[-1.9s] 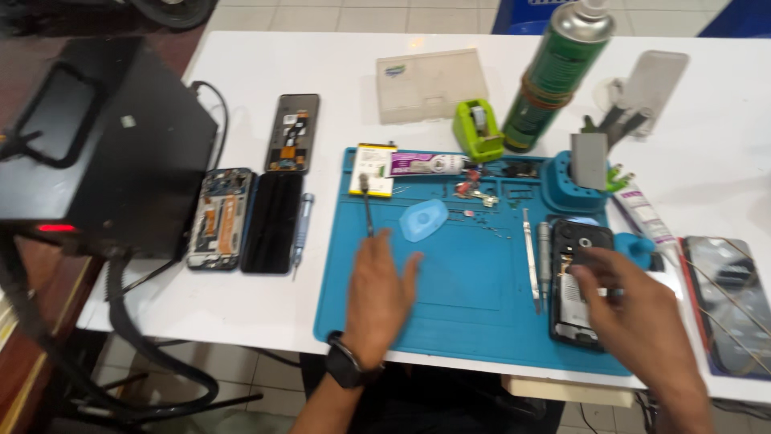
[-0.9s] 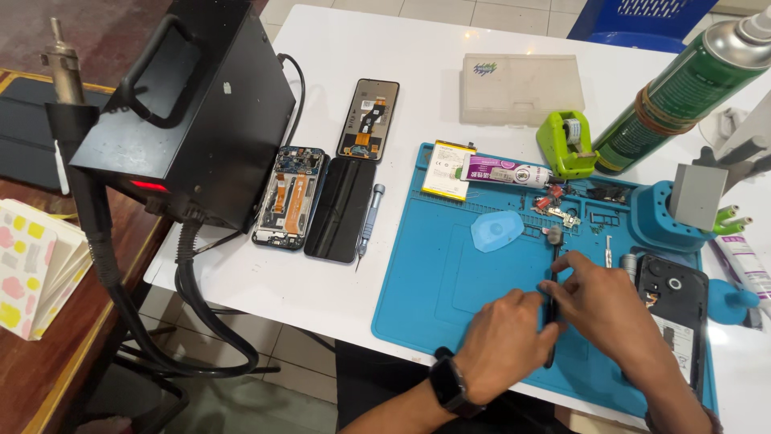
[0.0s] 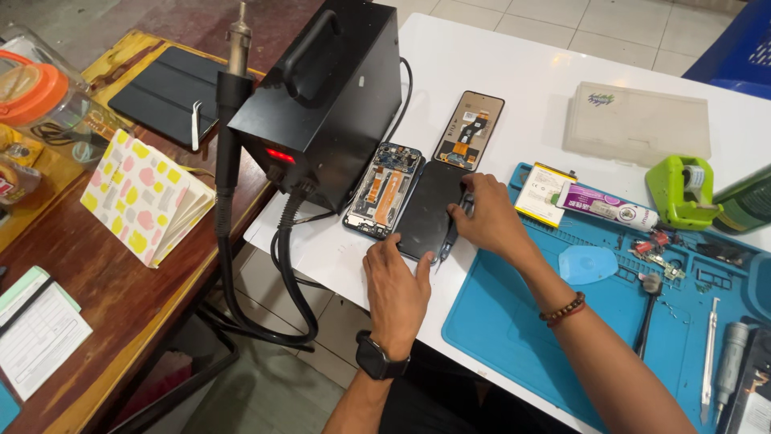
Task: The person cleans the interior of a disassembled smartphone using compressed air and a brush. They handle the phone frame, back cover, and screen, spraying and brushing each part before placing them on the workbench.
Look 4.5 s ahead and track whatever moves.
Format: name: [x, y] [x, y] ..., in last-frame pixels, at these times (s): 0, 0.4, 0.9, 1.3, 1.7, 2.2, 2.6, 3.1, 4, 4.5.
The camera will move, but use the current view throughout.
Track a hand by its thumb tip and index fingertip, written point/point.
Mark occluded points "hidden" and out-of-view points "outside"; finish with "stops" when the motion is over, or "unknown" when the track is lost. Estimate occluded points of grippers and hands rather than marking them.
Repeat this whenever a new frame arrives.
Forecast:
intact smartphone with black screen: [431, 211] [433, 210] [498, 186] [609, 230] [621, 241] [617, 248] [604, 259] [601, 267] [585, 305] [577, 313]
left hand: [433, 255]/[395, 233] [426, 246]/[407, 220] [485, 252]/[476, 221] [594, 301]/[587, 237] [591, 273]/[597, 223] [587, 270]/[594, 229] [609, 289]/[596, 228] [607, 292]/[599, 239] [562, 288]/[552, 258] [562, 324]/[515, 257]
right hand: [452, 208]/[467, 180] [454, 209]/[462, 183] [503, 198]/[515, 163] [599, 260]/[617, 187] [648, 245]/[664, 207] [653, 253]/[661, 217] [641, 268]/[651, 226] [642, 272]/[646, 228] [621, 305]/[614, 278] outside

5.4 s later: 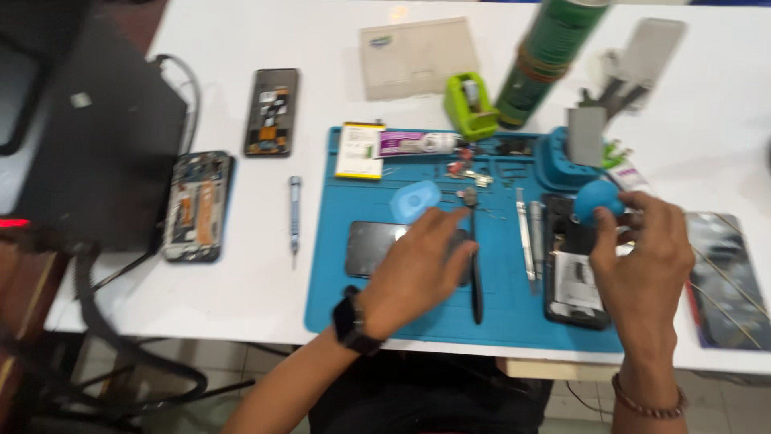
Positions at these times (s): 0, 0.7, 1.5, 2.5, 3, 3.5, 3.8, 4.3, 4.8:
intact smartphone with black screen: [392, 250] [392, 250] [390, 257] [398, 259] [363, 262] [357, 265] [364, 267] [403, 263] [401, 265]
blue suction cup: [599, 203] [359, 244] [375, 248] [398, 223] [359, 226] [354, 229] [360, 231] [403, 227] [401, 230]
light blue plastic pry card: [414, 200] [414, 200] [414, 200] [507, 160] [517, 185] stops
thin white adhesive strand: hidden hidden hidden hidden [411, 200] [410, 194] [408, 193] [428, 186] hidden
left hand: [473, 252]/[464, 209] [368, 282]/[336, 208] [363, 270]/[324, 237] [379, 235]/[363, 197] [340, 239]/[326, 201] [335, 244]/[320, 206] [341, 245]/[325, 207] [388, 235]/[376, 198] [353, 280]/[350, 248]
right hand: [600, 213]/[620, 198] [373, 254]/[365, 232] [402, 298]/[408, 213] [511, 170]/[520, 152] [490, 189]/[504, 170] [404, 215]/[418, 211] [408, 217]/[423, 201] [429, 186]/[436, 182] [447, 352]/[443, 342]

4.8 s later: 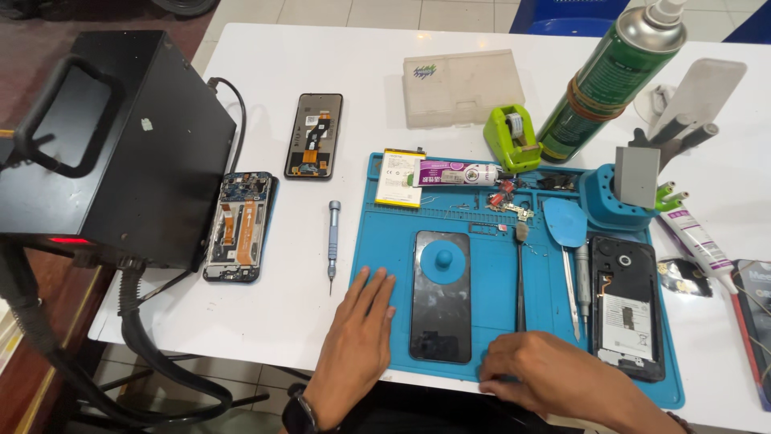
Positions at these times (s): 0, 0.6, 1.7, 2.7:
intact smartphone with black screen: [441, 297] [441, 297] [438, 299] [406, 300]
blue suction cup: [442, 260] [442, 260] [439, 263] [391, 295]
left hand: [391, 311]/[388, 278] [377, 324]/[375, 305] [439, 311]/[408, 283] [370, 327]/[340, 291]
right hand: [487, 394]/[482, 382] [491, 393]/[498, 392] [440, 282]/[469, 231] [424, 339]/[388, 268]

